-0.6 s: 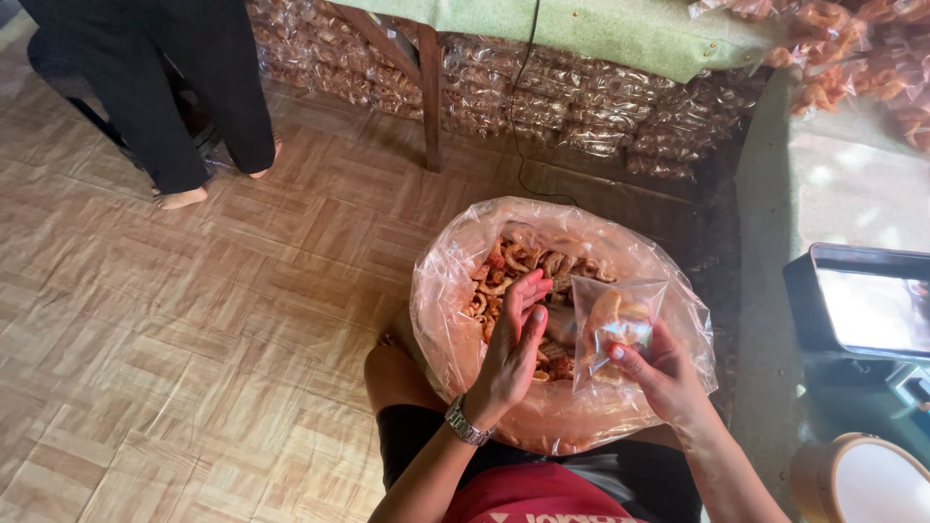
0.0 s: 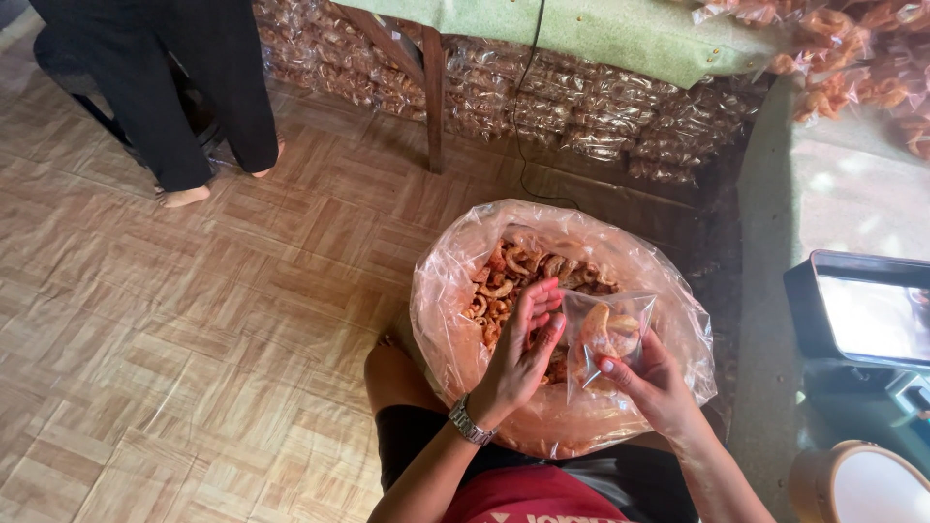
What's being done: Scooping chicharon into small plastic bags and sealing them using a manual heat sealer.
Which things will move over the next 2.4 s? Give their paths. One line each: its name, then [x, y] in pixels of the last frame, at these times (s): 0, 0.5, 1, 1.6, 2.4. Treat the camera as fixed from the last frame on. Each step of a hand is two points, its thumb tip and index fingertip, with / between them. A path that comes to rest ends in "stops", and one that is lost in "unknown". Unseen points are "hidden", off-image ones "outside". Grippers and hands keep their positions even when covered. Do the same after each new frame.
left hand: [559, 319]/[558, 282] [551, 313]/[544, 269] [553, 312]/[550, 271] [562, 317]/[558, 276] [569, 317]/[566, 275]

